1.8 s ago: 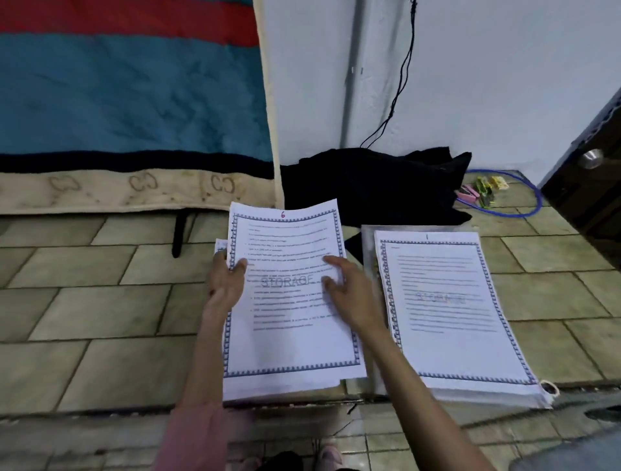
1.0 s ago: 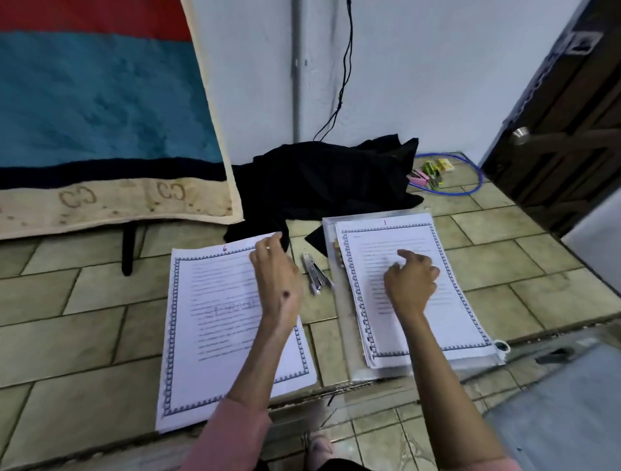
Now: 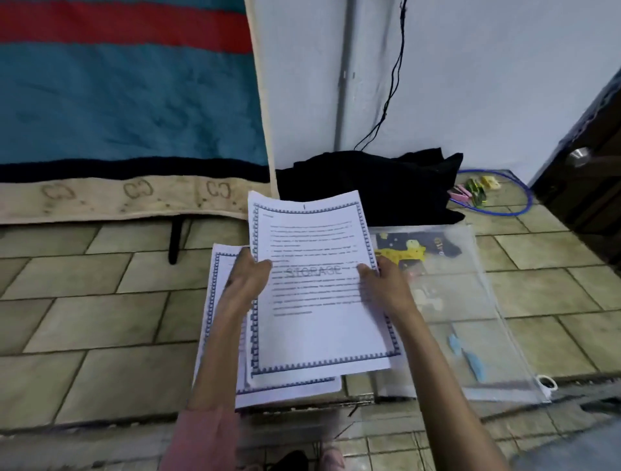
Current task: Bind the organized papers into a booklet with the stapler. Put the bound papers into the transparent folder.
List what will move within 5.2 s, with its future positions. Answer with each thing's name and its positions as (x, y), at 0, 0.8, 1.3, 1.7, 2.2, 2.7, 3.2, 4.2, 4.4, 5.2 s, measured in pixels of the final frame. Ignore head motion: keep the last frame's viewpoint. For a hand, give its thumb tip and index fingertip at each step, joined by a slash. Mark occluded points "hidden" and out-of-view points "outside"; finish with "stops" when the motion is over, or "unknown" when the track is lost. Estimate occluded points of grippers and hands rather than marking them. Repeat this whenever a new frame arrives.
bordered paper stack marked 1: (315, 286) (268, 270) (280, 229) (271, 254) (277, 306) (277, 311) (277, 311) (279, 308) (281, 306) (347, 292)
transparent giraffe zip folder: (451, 309) (451, 309) (451, 309) (451, 309) (451, 309) (449, 309) (319, 255) (164, 312) (164, 313) (198, 314)
left hand: (266, 260)/(265, 251) (247, 270)/(236, 259) (254, 274)/(241, 264) (251, 292)/(243, 280) (267, 318)/(208, 285) (417, 308)/(413, 314) (265, 244)/(266, 240) (224, 297)/(219, 281) (223, 296)/(214, 278) (236, 277)/(242, 281)
right hand: (360, 266)/(355, 266) (305, 266)/(312, 244) (301, 278)/(310, 265) (320, 261)/(337, 239) (334, 288)/(342, 274) (481, 311)/(506, 308) (388, 253)/(385, 262) (319, 287)/(324, 298) (302, 282)/(311, 288) (370, 285)/(364, 275)

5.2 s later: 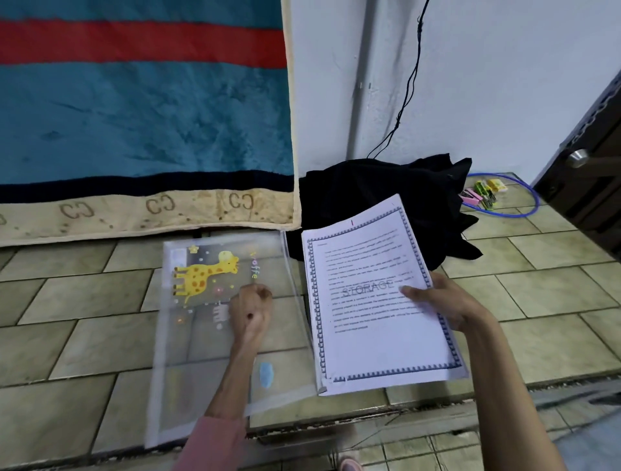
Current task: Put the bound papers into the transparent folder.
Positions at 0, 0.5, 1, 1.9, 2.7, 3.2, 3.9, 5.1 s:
bordered paper stack marked 1: (376, 299) (393, 304) (385, 339) (329, 313) (292, 323) (271, 327) (310, 322) (300, 273)
transparent giraffe zip folder: (228, 330) (232, 332) (226, 335) (198, 327) (243, 334) (269, 332) (315, 329) (301, 270)
left hand: (264, 290)/(269, 293) (302, 287)/(282, 292) (283, 293)/(288, 284) (266, 315)/(275, 285) (229, 279)/(218, 282) unknown
right hand: (400, 291)/(393, 282) (418, 296)/(412, 289) (406, 318)/(399, 310) (357, 313)/(353, 309) (349, 281)/(308, 302) (304, 326)/(306, 321) (335, 309)/(333, 299) (427, 215)/(418, 217)

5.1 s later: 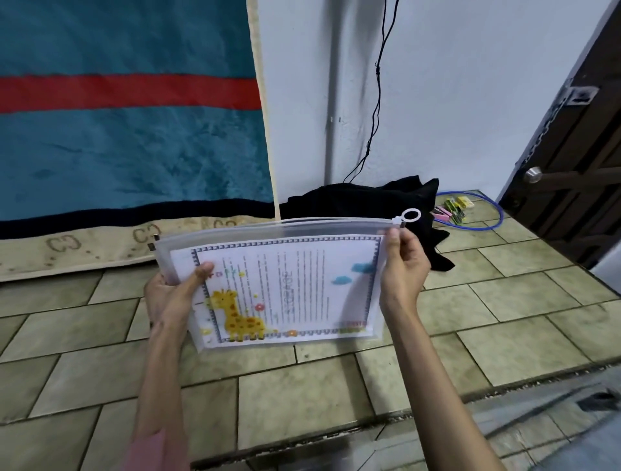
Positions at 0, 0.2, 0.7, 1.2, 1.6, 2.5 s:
bordered paper stack marked 1: (281, 289) (288, 278) (276, 274) (293, 274) (292, 273) (278, 341)
transparent giraffe zip folder: (279, 284) (286, 272) (276, 271) (293, 270) (292, 269) (278, 341)
left hand: (210, 264)/(199, 264) (204, 234)/(158, 223) (413, 200)/(405, 189) (305, 199)/(299, 201) (178, 210)/(178, 210) (203, 342)/(193, 328)
right hand: (393, 229)/(385, 231) (395, 220)/(396, 210) (398, 218)/(390, 210) (396, 212)/(393, 206) (398, 207)/(388, 206) (346, 319)/(346, 305)

